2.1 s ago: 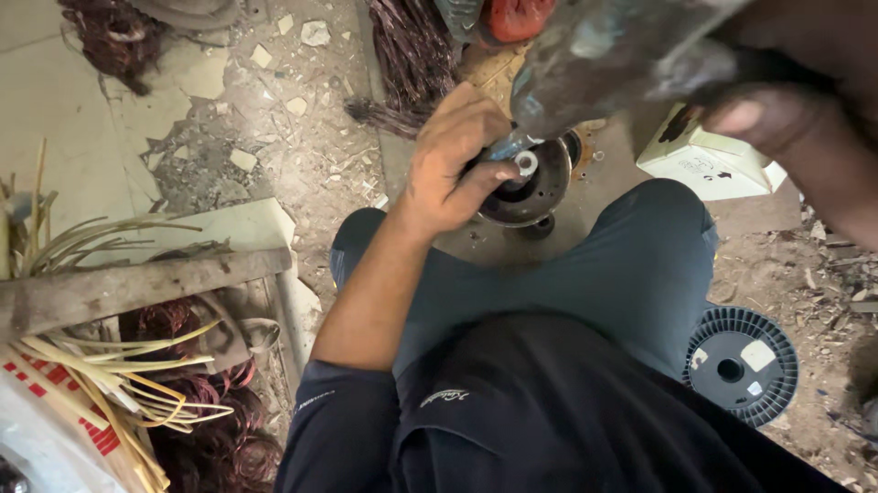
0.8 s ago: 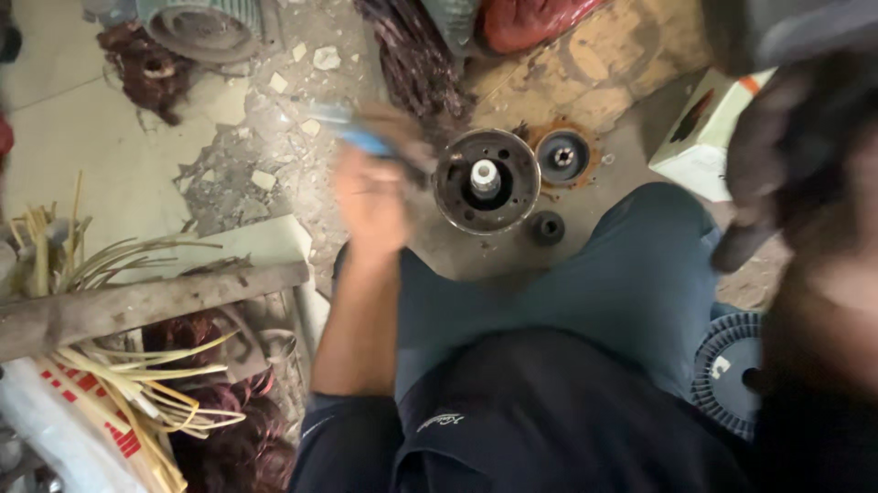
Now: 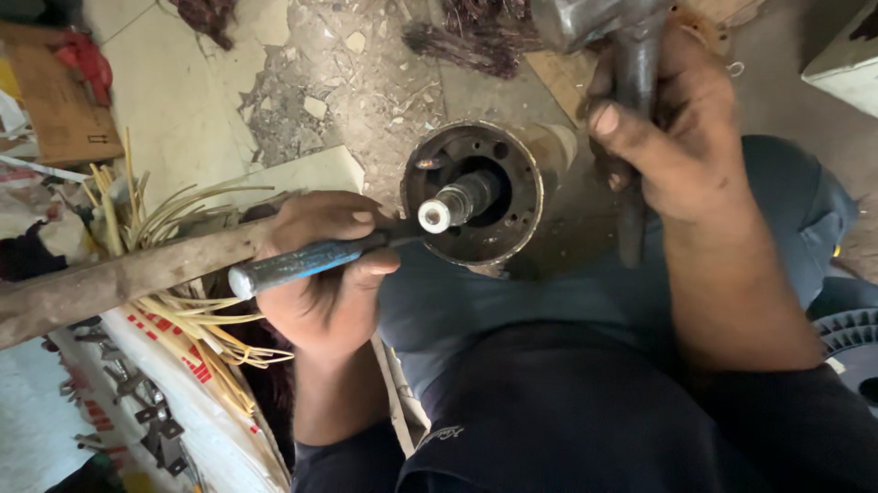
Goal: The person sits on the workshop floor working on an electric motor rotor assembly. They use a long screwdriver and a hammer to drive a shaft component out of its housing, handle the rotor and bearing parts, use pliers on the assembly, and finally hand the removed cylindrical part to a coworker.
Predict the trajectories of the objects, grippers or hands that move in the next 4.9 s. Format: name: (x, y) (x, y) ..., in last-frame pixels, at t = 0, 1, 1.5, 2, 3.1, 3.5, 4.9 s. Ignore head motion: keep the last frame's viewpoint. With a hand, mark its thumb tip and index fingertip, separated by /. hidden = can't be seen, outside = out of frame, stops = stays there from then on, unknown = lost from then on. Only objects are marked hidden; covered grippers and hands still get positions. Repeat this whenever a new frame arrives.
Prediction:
steel sledge hammer: (634, 75) (416, 113) (342, 73) (317, 65) outside outside hidden
blue steel chisel: (318, 257) (397, 186) (430, 156) (420, 139) (529, 57) (580, 111) (601, 34)
left hand: (399, 260)/(352, 224) (447, 185)/(440, 150) (456, 158)/(440, 123) (448, 157)/(441, 127) (509, 131)/(511, 71) (546, 174)/(544, 107) (560, 110)/(565, 51)
right hand: (603, 117)/(608, 96) (563, 267)/(595, 96) (487, 180)/(508, 10) (440, 152)/outside outside outside unknown

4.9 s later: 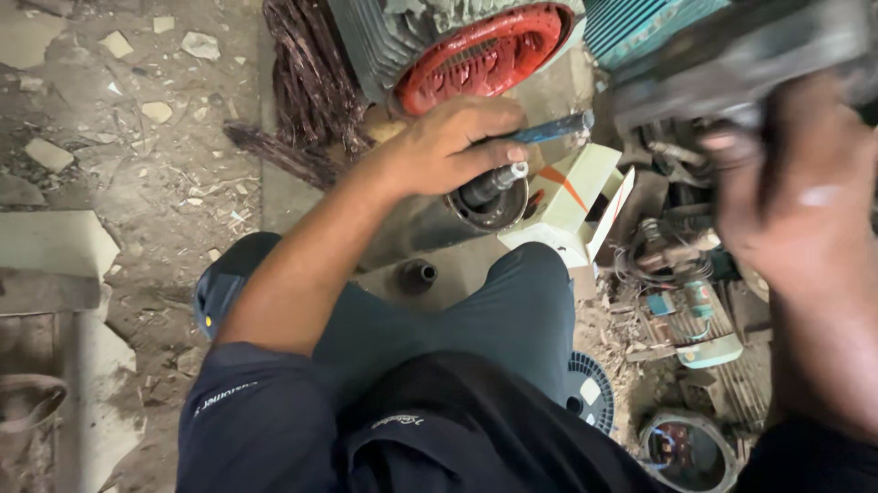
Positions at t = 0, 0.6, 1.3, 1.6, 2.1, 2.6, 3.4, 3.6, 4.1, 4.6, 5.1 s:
steel sledge hammer: (748, 89) (771, 102) (698, 232) (685, 230) (714, 195) (727, 164) (668, 132) (667, 130) (700, 227) (525, 329) (497, 380)
blue steel chisel: (542, 133) (544, 125) (531, 135) (537, 154) (549, 161) (545, 166) (530, 166) (528, 166) (449, 35) (202, 265) outside
left hand: (521, 160)/(510, 140) (524, 154)/(514, 137) (509, 166)/(535, 148) (517, 176)/(543, 166) (528, 182)/(550, 169) (518, 181)/(546, 176) (510, 176)/(526, 176) (508, 178)/(526, 182) (435, 71)/(443, 53) (215, 275)/(220, 285) outside
right hand: (721, 134)/(767, 96) (756, 147)/(770, 113) (702, 255)/(671, 247) (703, 256)/(666, 246) (715, 235)/(693, 214) (693, 203)/(696, 165) (659, 182)/(669, 144) (662, 185)/(671, 152) (698, 265)/(679, 251) (502, 313)/(495, 309) (559, 421)/(517, 400)

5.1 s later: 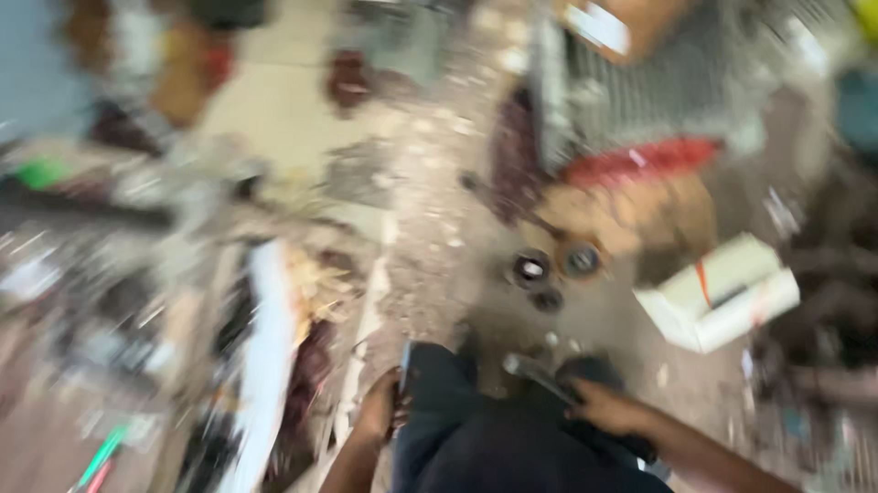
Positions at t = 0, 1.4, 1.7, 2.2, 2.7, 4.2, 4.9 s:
steel sledge hammer: (542, 379) outside outside outside hidden hidden hidden
blue steel chisel: (405, 367) outside outside outside hidden hidden hidden
red-handled pliers: hidden outside outside (154, 468) (529, 349) (576, 295) (580, 289)
cylindrical motor housing with shaft: (531, 268) (531, 268) (531, 268) (531, 268) (531, 268) (511, 249) (518, 246)
left hand: (398, 374)/(412, 376) outside outside outside (384, 416)/(376, 389) (537, 310)/(539, 250) (534, 306)/(533, 251)
right hand: (566, 419)/(551, 398) outside outside/(131, 467) (201, 447)/(175, 441) (537, 362)/(530, 350) (577, 325)/(602, 308) (578, 312)/(602, 303)

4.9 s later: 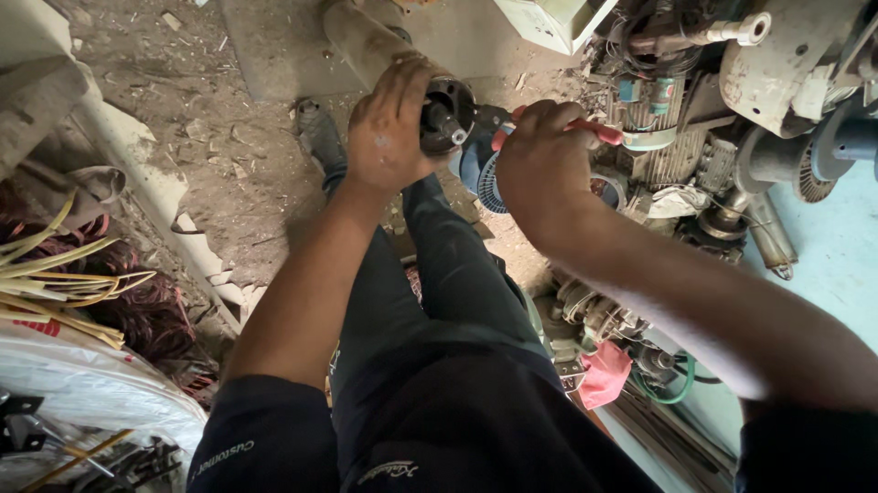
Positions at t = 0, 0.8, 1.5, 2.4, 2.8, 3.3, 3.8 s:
red-handled pliers: (532, 131) (515, 135) (513, 146) (499, 132) (502, 127) (502, 122) (485, 115)
left hand: (446, 147)/(426, 63) (448, 142)/(429, 64) (450, 139)/(430, 63) (452, 132)/(428, 61) (446, 136)/(428, 62) (438, 146)/(413, 71) (445, 132)/(391, 56)
right hand: (519, 150)/(548, 124) (528, 160)/(545, 144) (531, 180)/(545, 173) (519, 153)/(516, 134) (516, 142)/(529, 131) (510, 132)/(535, 121) (504, 132)/(508, 124)

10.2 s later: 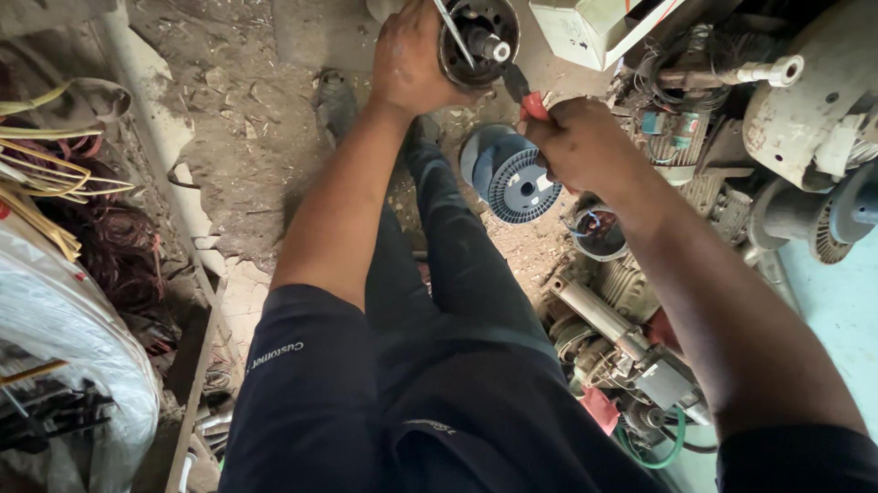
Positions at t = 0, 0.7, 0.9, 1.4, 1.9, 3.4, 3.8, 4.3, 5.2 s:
right hand: (522, 125)/(531, 142) (527, 150)/(522, 132) (533, 138)/(544, 149) (530, 145)/(529, 139) (530, 139)/(530, 130) (524, 142)/(526, 138) (520, 133)/(531, 149) (519, 155)/(525, 146) (531, 98)/(555, 121)

